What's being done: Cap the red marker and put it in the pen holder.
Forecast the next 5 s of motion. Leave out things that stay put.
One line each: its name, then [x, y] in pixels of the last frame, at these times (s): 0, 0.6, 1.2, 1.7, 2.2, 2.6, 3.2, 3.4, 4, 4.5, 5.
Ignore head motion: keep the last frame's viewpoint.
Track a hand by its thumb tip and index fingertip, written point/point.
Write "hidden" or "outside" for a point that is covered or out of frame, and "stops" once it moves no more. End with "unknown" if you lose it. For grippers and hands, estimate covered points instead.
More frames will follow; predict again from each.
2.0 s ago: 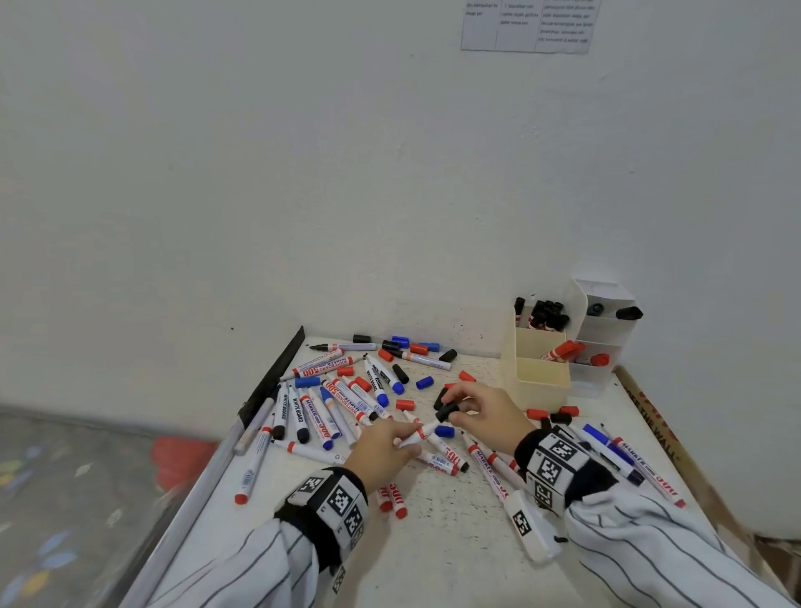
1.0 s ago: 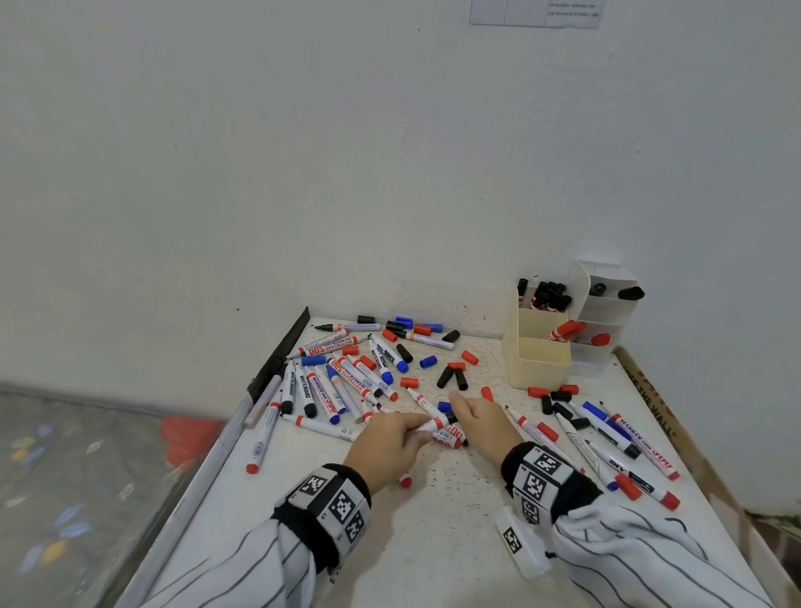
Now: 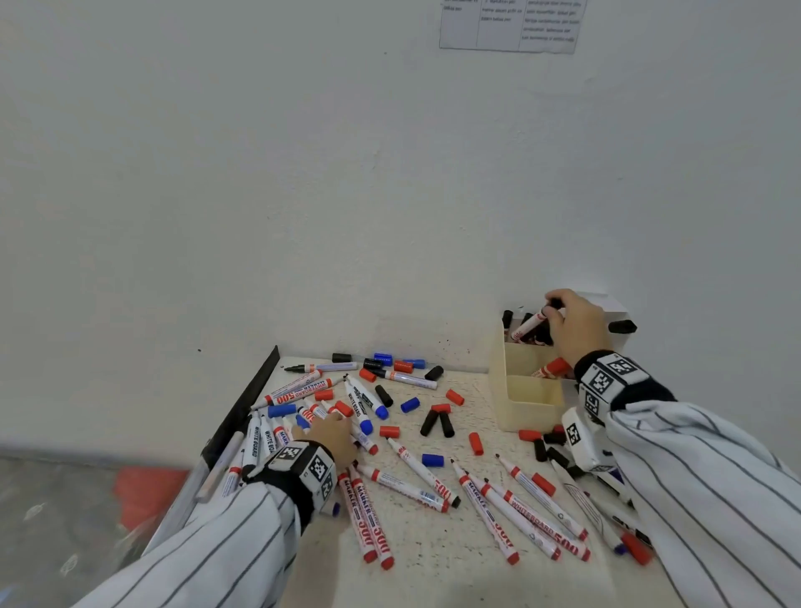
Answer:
white marker with black tip: [531, 323] [509, 332] hidden hidden hidden hidden hidden hidden hidden hidden hidden
black marker cap: [554, 305] [516, 326] hidden hidden hidden hidden hidden hidden hidden hidden hidden
white marker with black tip: hidden hidden hidden [337, 393] [356, 464] [389, 482] [404, 488] [404, 484] [396, 499] [411, 496] [410, 499]
black marker cap: hidden hidden [552, 436] [554, 443] [538, 423] [461, 454] [450, 467] [448, 464] [435, 489] [436, 487] [429, 493]
left hand: [358, 441]/[350, 416] [344, 419]/[340, 414] [357, 415]/[344, 421] [348, 412]/[329, 386] [363, 462]/[360, 486] [385, 486]/[383, 461] [399, 490]/[397, 469] [397, 488]/[393, 467] [397, 508]/[395, 485] [403, 495]/[407, 507] [402, 495]/[407, 521]
right hand: [551, 305]/[549, 295] [518, 329]/[512, 323] [521, 408]/[516, 409] [549, 448]/[553, 448] [528, 426]/[531, 417] [465, 463]/[464, 453] [445, 475]/[440, 458] [447, 470]/[442, 455] [433, 456]/[442, 498] [438, 452]/[443, 492] [426, 461]/[431, 495]

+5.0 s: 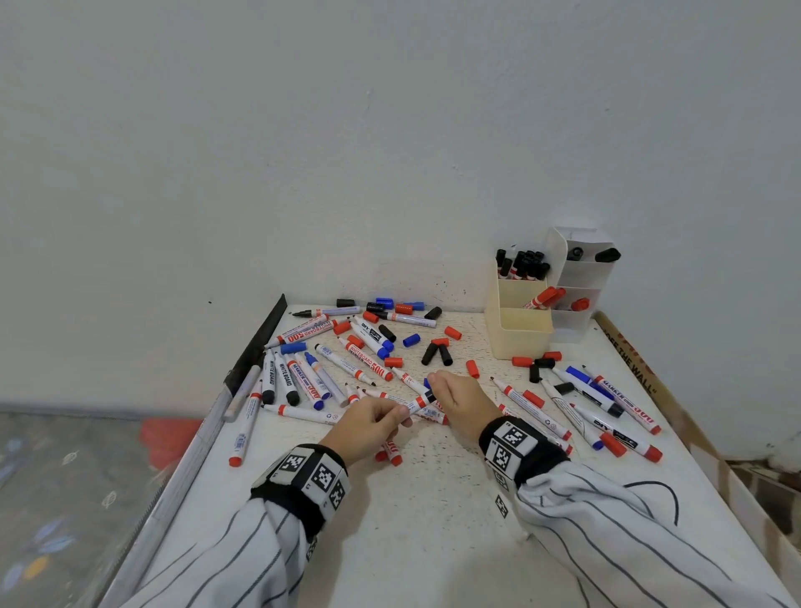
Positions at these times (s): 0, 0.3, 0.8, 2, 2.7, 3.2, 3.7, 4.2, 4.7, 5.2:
white marker with black tip: [414, 405] [417, 405] [421, 401] [507, 264] hidden hidden hidden hidden hidden hidden
black marker cap: [431, 396] [433, 396] [444, 387] [517, 244] hidden hidden hidden hidden hidden hidden
white marker with black end: [414, 385] [414, 385] [414, 385] [405, 360] [343, 342] [340, 353] [382, 361] [418, 370] [416, 369] [430, 374]
black marker cap: hidden hidden hidden hidden hidden hidden hidden [542, 361] [541, 365] [522, 348]
red marker cap: [472, 369] [472, 369] [472, 369] [472, 369] [414, 363] [443, 326] [481, 328] stops
blue marker cap: [427, 382] [427, 382] [427, 382] [427, 382] [437, 384] [452, 407] stops
left hand: [407, 403]/[412, 423] [410, 403]/[414, 414] [414, 391]/[417, 402] [404, 322]/[406, 318] [349, 346]/[346, 325] [343, 356]/[337, 338] [388, 361]/[383, 344] [423, 374]/[420, 357] [418, 371]/[418, 357] [433, 384]/[433, 359]
right hand: [427, 373]/[432, 399] [430, 372]/[434, 401] [443, 363]/[448, 392] [517, 240]/[517, 238] [417, 384]/[409, 373] [454, 341]/[458, 338] [503, 361]/[492, 360] [555, 376]/[545, 353] [543, 367]/[535, 365] [513, 350]/[507, 341]

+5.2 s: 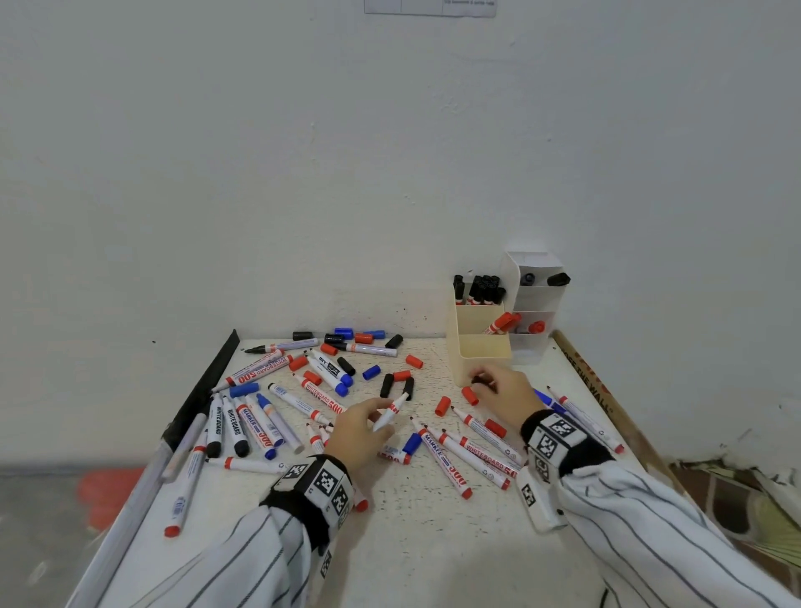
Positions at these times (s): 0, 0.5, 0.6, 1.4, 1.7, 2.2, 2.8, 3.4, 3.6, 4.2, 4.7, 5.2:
white marker with black end: [389, 412] [403, 426] [407, 427] [399, 449] [399, 449] [404, 442] [402, 445] [386, 439] [391, 428] [436, 407] [467, 396] [536, 353]
black marker cap: [481, 380] [438, 412] [434, 423] [427, 435] [426, 430] [426, 426] [420, 428] [422, 418] [429, 408] [472, 386] [505, 374] [580, 332]
white marker with red end: [334, 483] [334, 483] [334, 483] [334, 483] [334, 483] [334, 483] [334, 483] [334, 483] [334, 483] [334, 483] [350, 488] [336, 431]
left hand: [392, 423]/[391, 396] [397, 432]/[406, 414] [399, 433]/[408, 416] [401, 452]/[405, 434] [406, 452]/[407, 430] [403, 443]/[406, 434] [402, 442]/[405, 463] [334, 419]/[339, 413] [309, 444]/[312, 439] [347, 462]/[335, 448] [355, 461]/[344, 452] [351, 435]/[343, 422]
right hand: [471, 382]/[466, 373] [437, 420]/[429, 408] [437, 426]/[427, 415] [423, 407]/[440, 444] [423, 401]/[438, 439] [424, 399]/[433, 435] [415, 404]/[412, 431] [420, 399]/[424, 426] [426, 392]/[430, 410] [465, 376]/[467, 387] [508, 359]/[505, 369] [581, 321]/[576, 318]

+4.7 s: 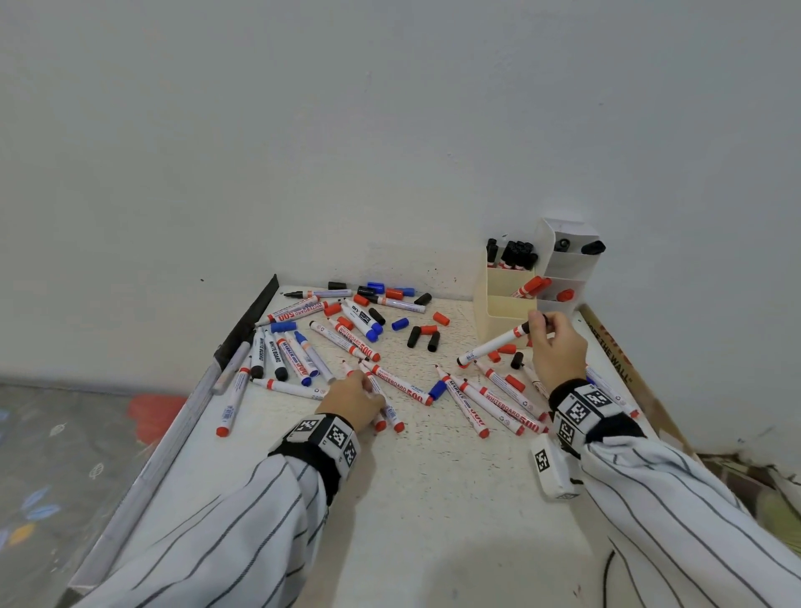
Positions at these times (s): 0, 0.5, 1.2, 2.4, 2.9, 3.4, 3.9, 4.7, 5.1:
white marker with black end: [493, 345] [564, 311] [585, 297] [501, 250] [493, 268] hidden hidden hidden hidden
black marker cap: [532, 326] [610, 292] [632, 276] [509, 228] [493, 255] hidden hidden hidden hidden
white marker with red end: [377, 417] [370, 365] [398, 330] [392, 330] [394, 330] [399, 328] [414, 347] [426, 347] [433, 349]
red marker cap: [467, 358] [467, 358] [467, 358] [467, 358] [467, 358] [465, 357] [448, 329] [453, 336] [450, 338]
left hand: [382, 395]/[372, 387] [381, 371]/[374, 360] [403, 356]/[399, 341] [400, 356]/[391, 334] [399, 354]/[392, 333] [394, 342]/[396, 332] [409, 354]/[411, 337] [421, 353]/[425, 334] [424, 353]/[434, 370]
right hand: [536, 312]/[532, 323] [612, 281]/[608, 279] [640, 271]/[629, 261] [514, 227]/[510, 218] [489, 259]/[483, 250] [469, 358]/[458, 355] [449, 327]/[434, 323] [456, 305]/[460, 340] [451, 309]/[454, 340]

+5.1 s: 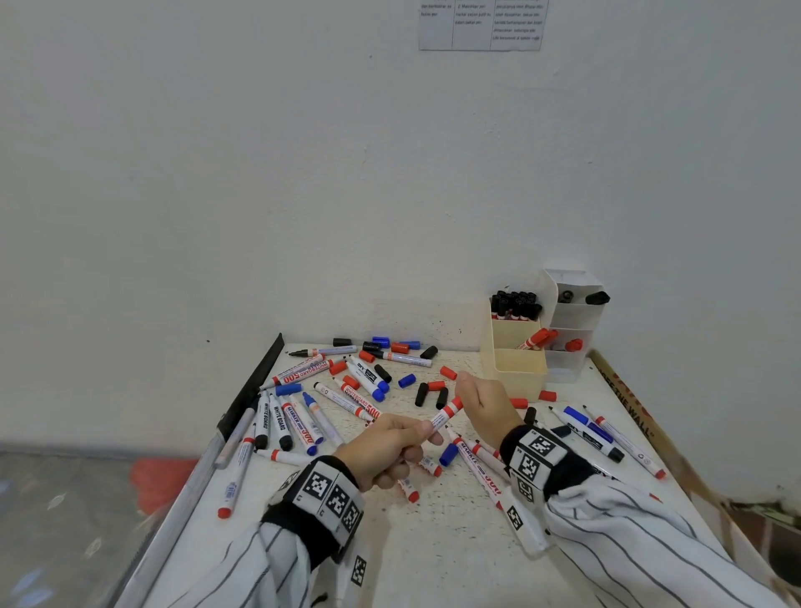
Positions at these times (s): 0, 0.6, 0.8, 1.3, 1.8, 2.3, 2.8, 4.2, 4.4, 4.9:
white marker with red end: [441, 417] [527, 328] [531, 332] [516, 342] [516, 342] hidden hidden hidden hidden hidden
white marker with red end: [408, 489] [408, 489] [408, 489] [395, 412] [405, 411] [417, 412] [424, 418] [465, 352] [505, 319] [511, 328]
white marker with red end: [428, 465] [428, 465] [428, 465] [428, 465] [428, 465] [428, 465] [428, 465] [428, 465] [413, 459] [392, 437]
red marker cap: [458, 402] [541, 304] [552, 317] [528, 335] [528, 335] hidden hidden hidden hidden hidden
red marker cap: [529, 442] [529, 442] [529, 442] [529, 442] [526, 441] [486, 397] [451, 404] [499, 321] [534, 301] [531, 308]
left hand: [431, 422]/[444, 440] [392, 443]/[380, 452] [396, 449]/[384, 454] [398, 424]/[389, 430] [403, 423]/[399, 419] [405, 422]/[404, 412] [408, 424]/[412, 415] [394, 424]/[398, 422] [398, 428]/[400, 433] [392, 408]/[395, 403]
right hand: [457, 372]/[463, 406] [535, 306]/[534, 298] [555, 313]/[554, 305] [535, 352]/[529, 353] [527, 437]/[515, 430] [485, 398]/[477, 389] [450, 406]/[440, 396] [489, 319]/[488, 316] [529, 300]/[534, 290] [526, 304]/[527, 299]

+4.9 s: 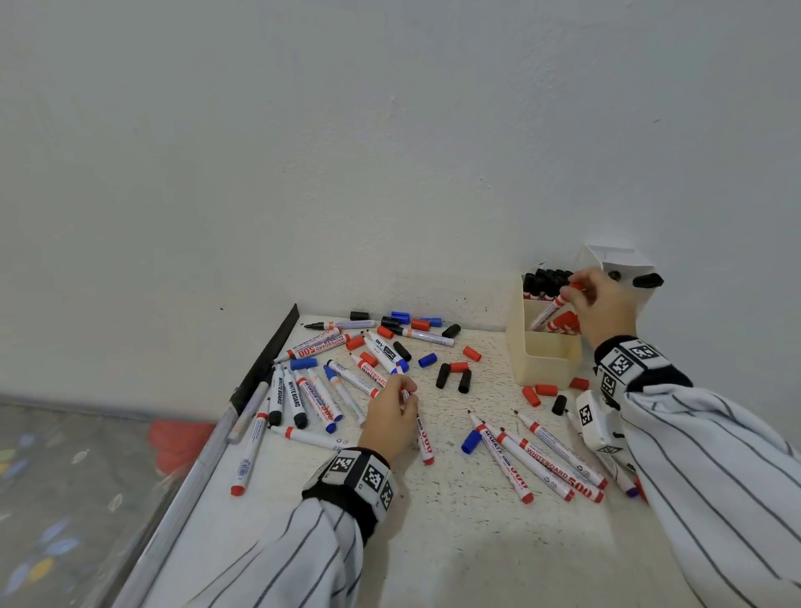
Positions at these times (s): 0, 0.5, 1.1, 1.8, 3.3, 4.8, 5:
white marker with red end: [417, 427] [412, 414] [415, 385] [429, 401] [431, 408] [556, 301] [543, 311]
white marker with blue end: [317, 439] [317, 439] [317, 439] [317, 439] [317, 439] [380, 386] [379, 389]
red marker cap: [574, 290] [553, 318] hidden hidden hidden hidden hidden
red marker cap: [531, 396] [531, 396] [528, 391] [459, 383] [455, 380] [575, 283] [563, 295]
left hand: [413, 391]/[417, 386] [418, 400]/[419, 381] [412, 393]/[413, 369] [431, 403]/[437, 383] [417, 393]/[431, 403] [386, 400]/[380, 366] [388, 397]/[380, 367]
right hand: [568, 284]/[569, 278] [550, 322]/[543, 317] [531, 398]/[522, 388] [460, 389]/[451, 380] [450, 358]/[454, 385] [576, 280]/[574, 268] [560, 293]/[562, 292]

